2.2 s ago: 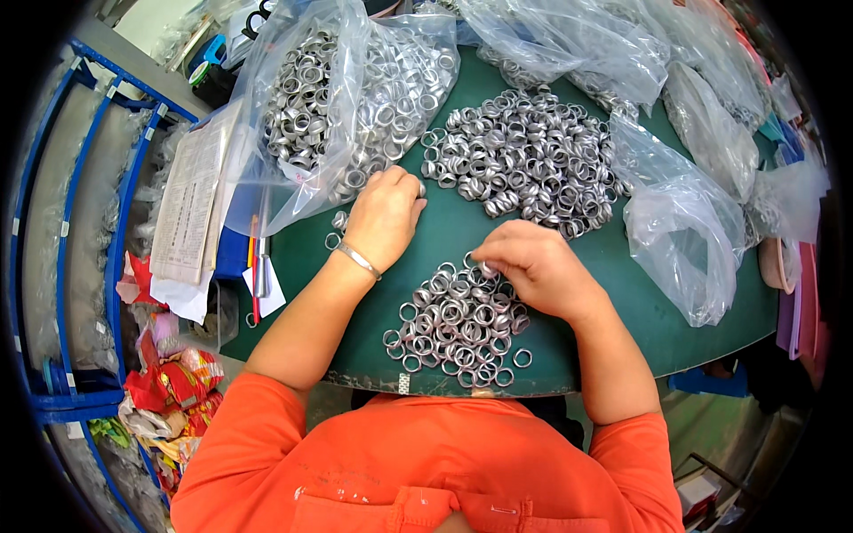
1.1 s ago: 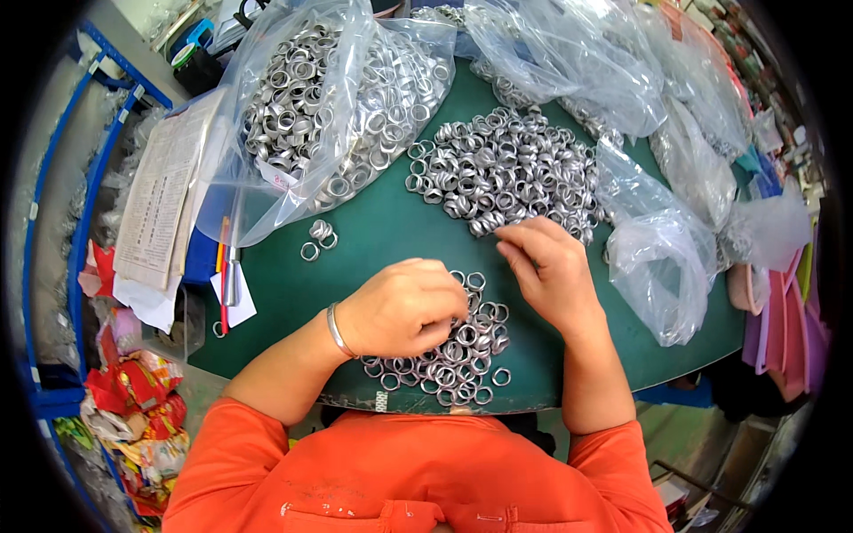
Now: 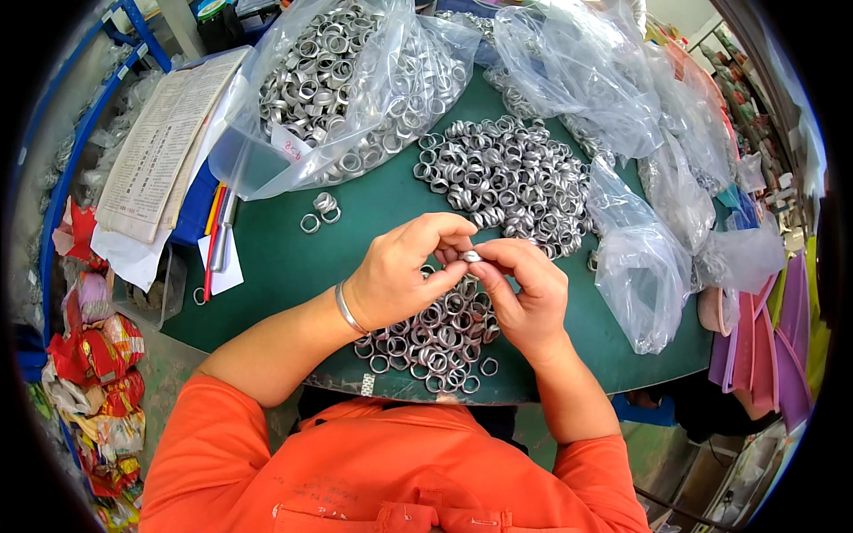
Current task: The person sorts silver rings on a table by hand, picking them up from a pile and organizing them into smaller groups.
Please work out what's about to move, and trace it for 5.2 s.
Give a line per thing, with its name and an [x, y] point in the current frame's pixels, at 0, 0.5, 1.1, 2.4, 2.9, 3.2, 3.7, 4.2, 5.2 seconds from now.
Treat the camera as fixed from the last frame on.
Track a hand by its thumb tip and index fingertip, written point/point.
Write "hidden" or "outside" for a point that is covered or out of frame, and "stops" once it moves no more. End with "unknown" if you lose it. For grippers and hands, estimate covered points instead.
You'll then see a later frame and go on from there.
silver ring: hidden [539, 254] [528, 255] [489, 265] [475, 279] [481, 280] hidden hidden hidden
left hand: [461, 262]/[467, 223] [454, 306]/[462, 304] [454, 313]/[466, 299] [455, 254]/[462, 260] [450, 267]/[467, 254] [447, 269]/[464, 257] [436, 272]/[456, 274] [461, 233]/[476, 215] [464, 247]/[471, 231]
right hand: [477, 264]/[481, 246] [542, 259]/[544, 247] [531, 255]/[532, 246] [485, 283]/[506, 257] [470, 290]/[478, 265] [478, 287]/[486, 265] [500, 254]/[510, 249] [490, 257]/[501, 243] [507, 251]/[503, 242]

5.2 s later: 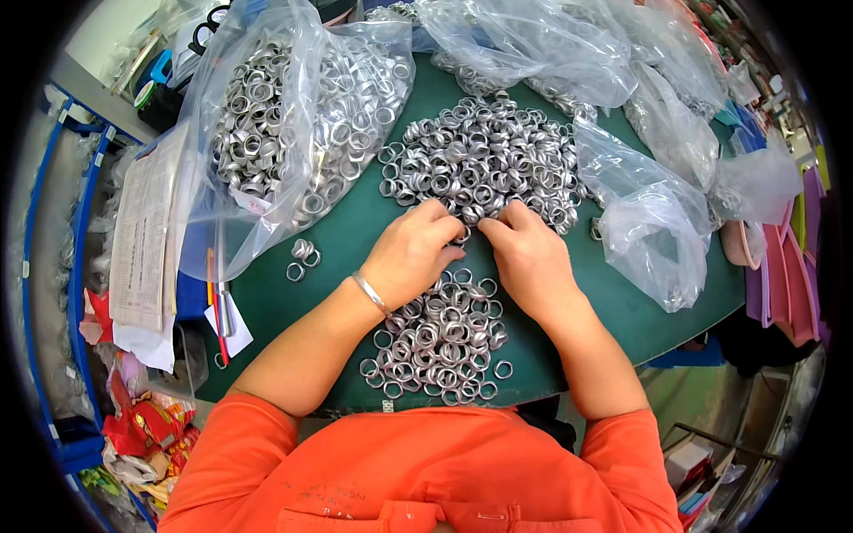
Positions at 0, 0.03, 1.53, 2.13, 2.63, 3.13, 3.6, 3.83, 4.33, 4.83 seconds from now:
silver ring: [461, 233] [458, 233] [383, 237] hidden hidden hidden hidden hidden hidden hidden
silver ring: hidden hidden [462, 236] [466, 234] [488, 235] [489, 237] hidden hidden hidden hidden
silver ring: hidden hidden [455, 238] [455, 238] [455, 238] [457, 249] [436, 252] [443, 263] hidden hidden
left hand: [454, 251]/[456, 233] [454, 250]/[454, 234] [371, 239]/[376, 227] [285, 264]/[282, 257] [442, 241]/[447, 228] [452, 244]/[451, 232] [433, 249]/[435, 244] [441, 262]/[445, 259] [417, 251]/[426, 245] [426, 224]/[414, 224]
right hand: [499, 245]/[492, 236] [498, 241]/[493, 235] [487, 243]/[478, 234] [466, 249]/[475, 242] [484, 232]/[476, 216] [487, 236]/[482, 224] [481, 261]/[475, 248] [453, 289]/[456, 266] [500, 214]/[495, 204] [502, 219]/[510, 208]

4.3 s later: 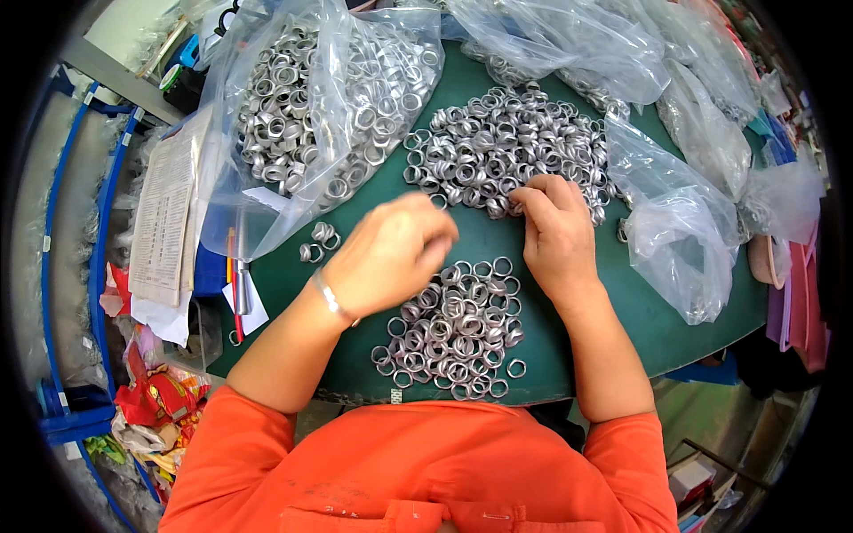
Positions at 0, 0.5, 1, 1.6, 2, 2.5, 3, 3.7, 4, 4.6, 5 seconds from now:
silver ring: [437, 201] [442, 210] [460, 241] [466, 254] [426, 267] hidden hidden hidden hidden hidden hidden
silver ring: hidden hidden [521, 222] [514, 235] [525, 251] hidden hidden hidden hidden hidden hidden
silver ring: hidden [485, 218] [485, 218] [485, 218] [485, 218] [477, 225] [451, 227] [480, 256] hidden hidden hidden
silver ring: hidden hidden hidden hidden hidden hidden [540, 203] [512, 252] hidden hidden hidden
left hand: [437, 241]/[446, 235] [448, 213]/[437, 213] [464, 235]/[465, 224] [461, 247]/[464, 238] [417, 253]/[427, 249] [476, 238]/[468, 228] [455, 223]/[456, 212] [469, 253]/[469, 238] [455, 303]/[468, 294] [478, 188]/[463, 183] [450, 197]/[448, 184]
right hand: [525, 208]/[521, 197] [527, 213]/[536, 202] [519, 218]/[517, 203] [512, 234]/[490, 226] [534, 244]/[518, 220] [523, 222]/[538, 228] [542, 209]/[548, 205] [514, 247]/[508, 237] [496, 308]/[490, 300] [520, 204]/[518, 194] [525, 192]/[524, 176]

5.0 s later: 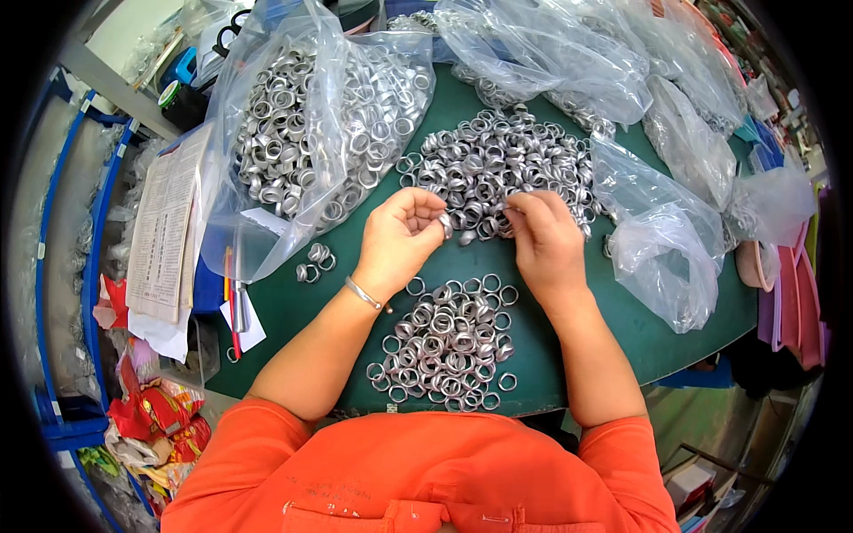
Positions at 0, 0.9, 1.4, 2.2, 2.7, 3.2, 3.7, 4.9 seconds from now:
silver ring: hidden [426, 231] [430, 240] [454, 266] [446, 262] [444, 277] hidden hidden
silver ring: hidden [475, 248] [477, 256] [482, 266] [454, 302] hidden hidden hidden
left hand: [443, 219]/[441, 206] [449, 324]/[460, 319] [430, 246]/[428, 230] [457, 261]/[453, 258] [445, 263]/[443, 260] [439, 270]/[443, 270] [430, 278]/[433, 273] [426, 195]/[423, 190]
right hand: [514, 213]/[514, 198] [491, 309]/[484, 304] [482, 249]/[496, 254] [485, 264]/[499, 243] [478, 309]/[468, 303] [470, 277]/[473, 269] [493, 231]/[499, 228] [444, 218]/[454, 211]

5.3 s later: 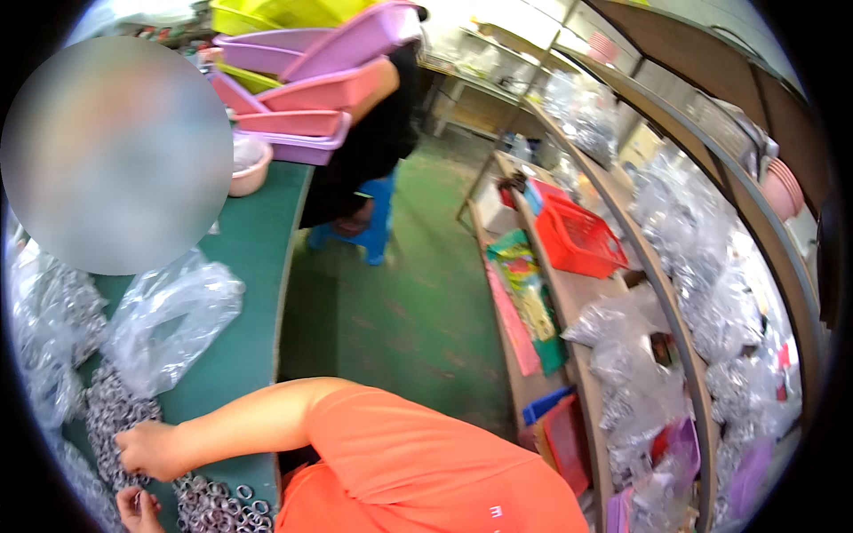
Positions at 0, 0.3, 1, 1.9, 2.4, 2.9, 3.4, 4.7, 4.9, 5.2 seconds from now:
silver ring: hidden [159, 509] [172, 507] [185, 521] hidden hidden hidden hidden hidden hidden
silver ring: hidden hidden [140, 479] [154, 464] [162, 455] [164, 451] hidden hidden hidden hidden
silver ring: hidden hidden hidden hidden hidden hidden hidden [158, 491] [177, 515] [182, 521]
silver ring: hidden hidden hidden hidden hidden hidden hidden [155, 476] [156, 479] [160, 492]
left hand: [141, 488]/[138, 482] [161, 509]/[153, 503] [169, 510]/[173, 505] outside/[185, 523] [173, 476]/[159, 472] [166, 460]/[162, 467] [195, 510]/[189, 511] [156, 492]/[155, 489] [177, 519]/[169, 512] [195, 532]/[185, 522]
right hand: [145, 470]/[143, 467] [148, 480]/[142, 473] [168, 491]/[159, 494] [159, 452]/[153, 459] [167, 461]/[158, 451] [158, 455]/[150, 449] [181, 461]/[177, 466] [166, 483]/[148, 477] [167, 489]/[150, 477] [169, 498]/[155, 486]

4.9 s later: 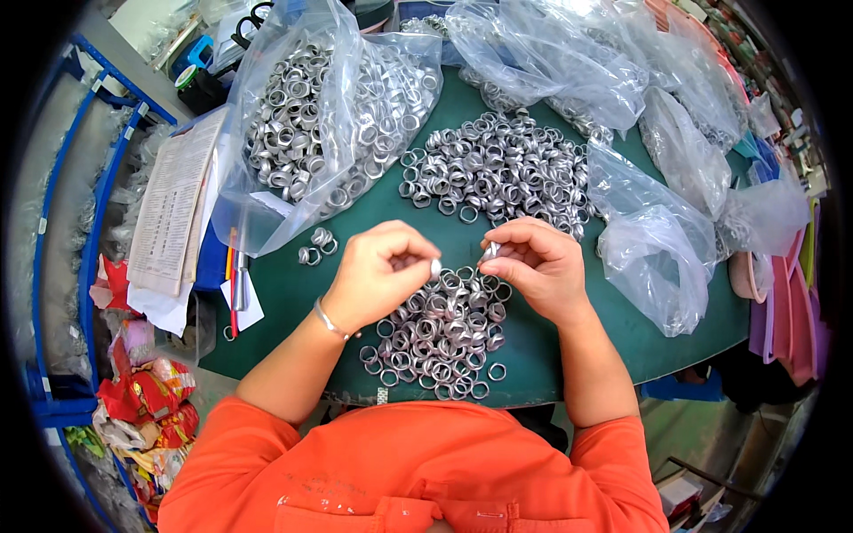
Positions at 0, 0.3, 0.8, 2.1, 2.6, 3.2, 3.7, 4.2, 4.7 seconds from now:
silver ring: [490, 251] [478, 261] [471, 282] [305, 248] hidden hidden hidden hidden hidden
silver ring: hidden hidden hidden [509, 232] [501, 241] [497, 250] [483, 255] hidden hidden
silver ring: [468, 213] [468, 213] [468, 213] [468, 213] [468, 213] [461, 233] [450, 240] [455, 252] hidden
silver ring: hidden hidden hidden hidden hidden hidden [520, 233] [502, 244] [490, 256]
left hand: [427, 265]/[435, 256] [409, 283]/[420, 272] [458, 298]/[465, 273] [306, 255]/[297, 254] [390, 255]/[385, 251] [457, 233]/[457, 222] [453, 235]/[449, 218] [446, 246]/[452, 242] [473, 268]/[478, 243]
right hand: [482, 267]/[488, 240] [473, 274]/[486, 255] [468, 293]/[488, 279] [520, 230]/[525, 225] [504, 235]/[503, 225] [506, 251]/[499, 247] [534, 236]/[530, 228] [505, 238]/[498, 227] [493, 251]/[484, 256]

